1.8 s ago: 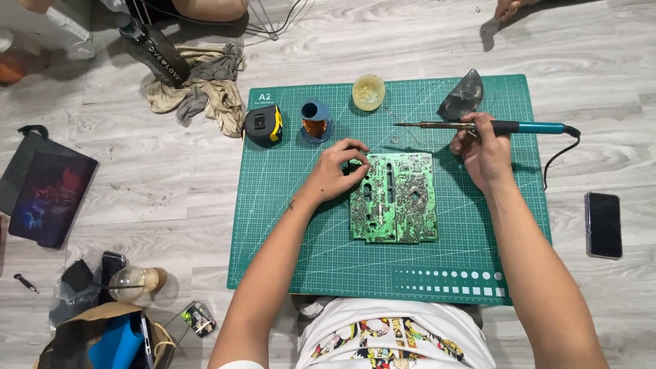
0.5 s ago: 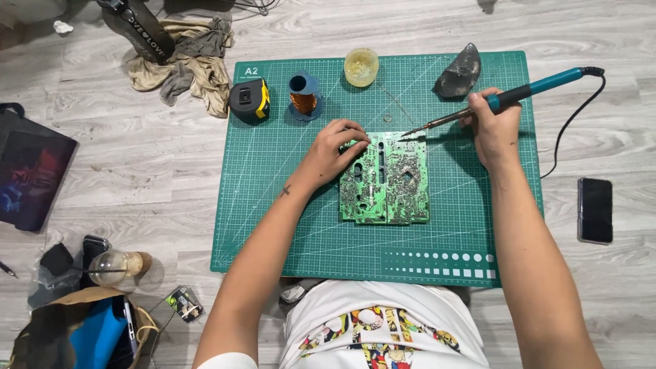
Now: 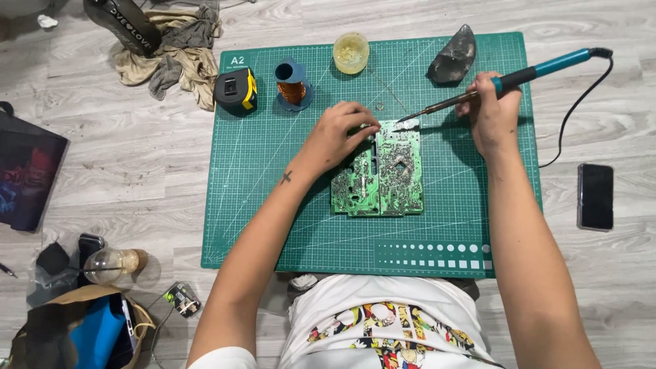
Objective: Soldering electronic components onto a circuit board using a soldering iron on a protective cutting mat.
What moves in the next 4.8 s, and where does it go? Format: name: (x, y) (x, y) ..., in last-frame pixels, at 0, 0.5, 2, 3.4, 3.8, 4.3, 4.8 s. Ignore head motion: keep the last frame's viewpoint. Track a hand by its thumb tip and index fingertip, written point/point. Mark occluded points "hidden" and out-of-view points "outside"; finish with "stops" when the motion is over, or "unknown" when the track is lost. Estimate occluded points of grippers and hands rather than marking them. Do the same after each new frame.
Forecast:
teal and black soldering iron: (500, 84) (499, 79) (491, 82) (489, 83) stops
right hand: (480, 71)/(478, 84) (478, 73)/(479, 80) (468, 80)/(472, 85) (466, 82)/(470, 86) stops

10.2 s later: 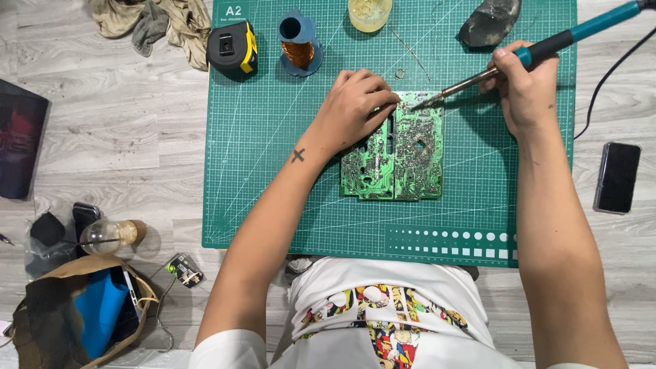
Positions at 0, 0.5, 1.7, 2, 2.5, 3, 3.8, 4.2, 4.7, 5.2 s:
teal and black soldering iron: (528, 55) (528, 55) (534, 53) (535, 52) (536, 52) (534, 54) (530, 56) (528, 56) (526, 57) (551, 68)
right hand: (499, 52)/(501, 57) (498, 52)/(500, 60) (507, 47)/(508, 53) (507, 47)/(510, 53) (510, 47)/(513, 48) (507, 47)/(510, 53) (502, 52)/(503, 58) (500, 52)/(502, 59) (497, 53)/(500, 59) (522, 59)/(520, 47)

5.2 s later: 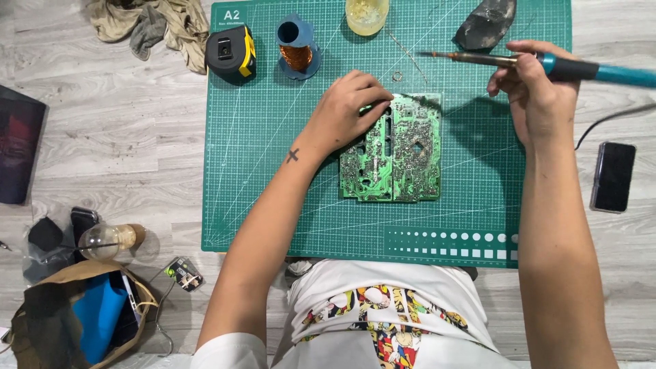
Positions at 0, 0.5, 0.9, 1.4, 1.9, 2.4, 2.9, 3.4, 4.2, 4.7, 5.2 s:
teal and black soldering iron: (548, 67) (502, 183) (485, 184) (485, 182) (484, 182) (481, 183) (484, 180) (483, 182) (483, 185) stops
green circuit board: (391, 148) (397, 160) stops
right hand: (519, 58)/(517, 45) (478, 175)/(477, 154) (459, 181)/(462, 157) (459, 177)/(464, 154) (457, 178)/(463, 153) (452, 179)/(459, 153) (457, 176)/(464, 150) (454, 180)/(461, 153) (453, 181)/(460, 156) (454, 182)/(461, 158) (455, 180)/(457, 164)

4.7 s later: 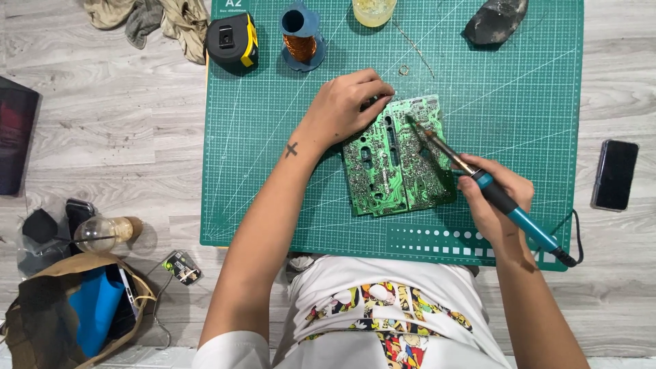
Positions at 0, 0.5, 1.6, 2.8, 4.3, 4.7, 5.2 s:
teal and black soldering iron: (488, 184) (485, 187) (489, 185) (492, 185) (504, 181) (504, 179) (497, 181)
right hand: (457, 180)/(465, 155) (459, 177)/(462, 161) (466, 175)/(468, 161) (464, 182)/(470, 161) (479, 171)/(483, 153) (479, 168)/(482, 150) (470, 174)/(472, 157)

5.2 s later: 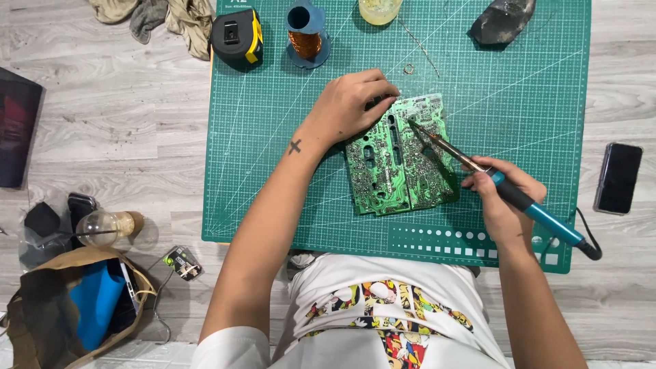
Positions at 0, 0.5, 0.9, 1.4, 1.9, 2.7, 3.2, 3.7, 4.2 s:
teal and black soldering iron: (501, 181) (500, 181) (499, 180) (491, 179) (490, 178) (485, 181) (487, 176) (483, 177) (478, 179)
right hand: (475, 174)/(477, 156) (472, 175)/(478, 154) (471, 177)/(477, 154) (464, 180)/(474, 153) (463, 177)/(475, 151) (459, 178)/(467, 159) (456, 176)/(472, 149) (452, 177)/(467, 148) (447, 180)/(462, 151)

